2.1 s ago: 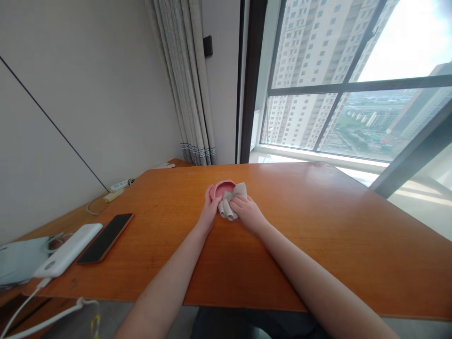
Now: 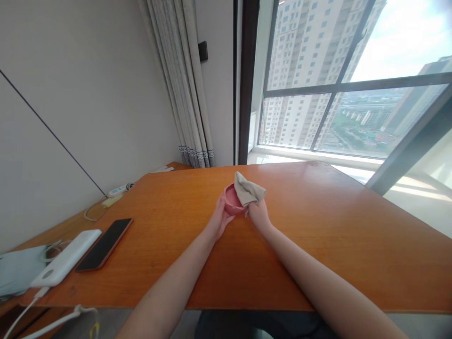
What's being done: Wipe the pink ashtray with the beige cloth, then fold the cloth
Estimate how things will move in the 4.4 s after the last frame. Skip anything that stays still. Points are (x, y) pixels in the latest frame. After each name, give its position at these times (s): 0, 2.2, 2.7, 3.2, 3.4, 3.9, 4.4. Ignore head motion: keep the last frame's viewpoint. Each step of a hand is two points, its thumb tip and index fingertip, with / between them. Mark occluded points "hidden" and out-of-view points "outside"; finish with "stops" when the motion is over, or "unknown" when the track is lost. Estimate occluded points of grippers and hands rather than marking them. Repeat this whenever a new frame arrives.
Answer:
pink ashtray: (234, 201) (238, 217) (238, 211) (219, 200) (230, 202) (221, 192) (232, 201)
beige cloth: (248, 190) (242, 201) (244, 199) (230, 199) (240, 194) (226, 203) (251, 190)
left hand: (226, 197)/(231, 193) (231, 201)/(232, 198) (226, 198)/(234, 197) (217, 194)/(216, 188) (226, 197)/(225, 191) (214, 192)/(223, 187) (221, 195)/(229, 192)
right hand: (245, 196)/(245, 184) (237, 203)/(239, 200) (238, 200)/(240, 201) (230, 211)/(228, 195) (239, 203)/(240, 188) (227, 215)/(223, 197) (250, 192)/(242, 190)

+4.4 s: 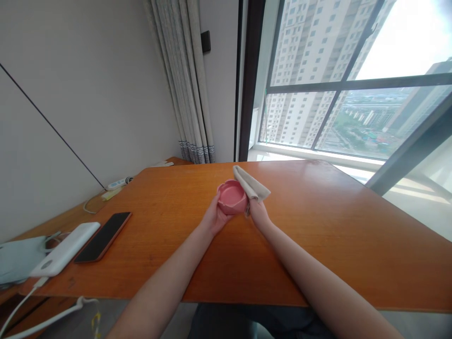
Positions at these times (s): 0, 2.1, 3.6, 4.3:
left hand: (221, 191)/(228, 188) (226, 194)/(227, 189) (230, 199)/(221, 184) unknown

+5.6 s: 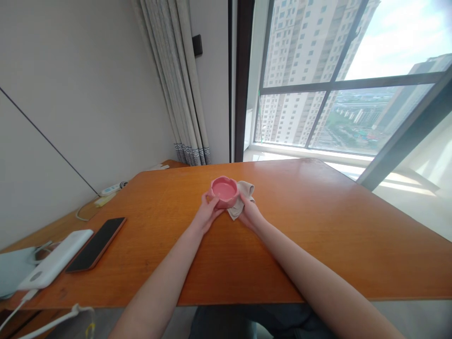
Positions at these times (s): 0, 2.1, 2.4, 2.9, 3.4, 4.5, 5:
pink ashtray: (225, 192) (223, 194) (208, 188) (232, 200) hidden (302, 191) (302, 192)
beige cloth: (241, 199) (244, 194) (227, 209) (227, 232) (227, 232) (227, 228) (218, 215)
left hand: (219, 195)/(215, 191) (217, 193)/(220, 191) (205, 188)/(206, 186) (223, 197)/(229, 196) (242, 229)/(237, 225) (241, 220)/(238, 222) (204, 191)/(204, 191)
right hand: (238, 191)/(236, 188) (241, 191)/(240, 189) (228, 204)/(227, 202) (238, 193)/(236, 191) unknown

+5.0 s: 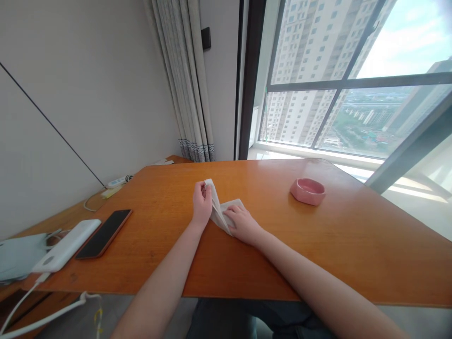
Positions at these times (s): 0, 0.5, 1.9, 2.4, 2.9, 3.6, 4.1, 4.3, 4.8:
beige cloth: (223, 211) (235, 198) (237, 207) (234, 209) (234, 205) (229, 205) (231, 201) (233, 204) (235, 205)
left hand: (210, 186)/(209, 186) (204, 201)/(201, 202) (231, 204)/(226, 209) (223, 203)/(217, 194) (209, 201)/(200, 203) (201, 201)/(197, 185) (242, 201)/(244, 193) (242, 205)/(245, 200) (247, 210)/(252, 206)
right hand: (228, 221)/(224, 212) (251, 200)/(250, 193) (242, 207)/(245, 196) (243, 204)/(250, 194) (250, 200)/(259, 190) (242, 207)/(246, 196) (236, 209)/(237, 197) (244, 207)/(239, 197) (248, 208)/(249, 201)

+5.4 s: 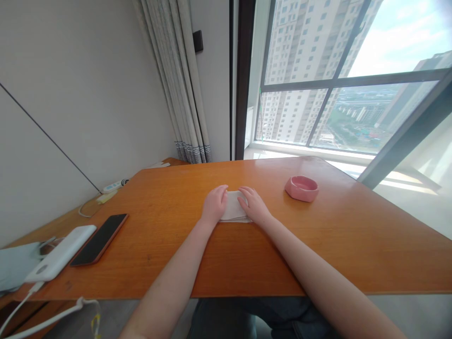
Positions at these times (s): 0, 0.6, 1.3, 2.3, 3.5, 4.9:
beige cloth: (234, 206) (230, 206) (229, 199) (331, 221) (334, 221) (334, 221)
left hand: (229, 195)/(231, 190) (225, 201)/(218, 192) (225, 194)/(219, 189) (233, 198)/(233, 190) (233, 198)/(229, 206) (234, 206)/(236, 207)
right hand: (239, 199)/(238, 191) (234, 208)/(238, 197) (245, 191)/(244, 189) (339, 210)/(336, 210) (223, 208)/(220, 196) (290, 191)/(291, 193)

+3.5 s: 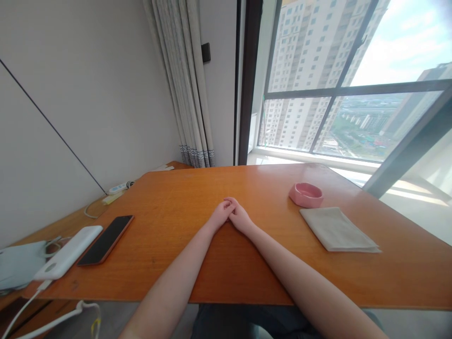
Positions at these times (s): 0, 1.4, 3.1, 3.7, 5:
pink ashtray: (307, 195) (298, 194) (148, 202) stops
beige cloth: (337, 229) (337, 229) hidden (193, 215) (138, 235)
left hand: (238, 203)/(233, 210) (238, 211)/(240, 212) (170, 207)/(168, 201) (183, 218)/(175, 203) (235, 208)/(238, 210)
right hand: (227, 212)/(224, 201) (294, 198)/(295, 199) unknown

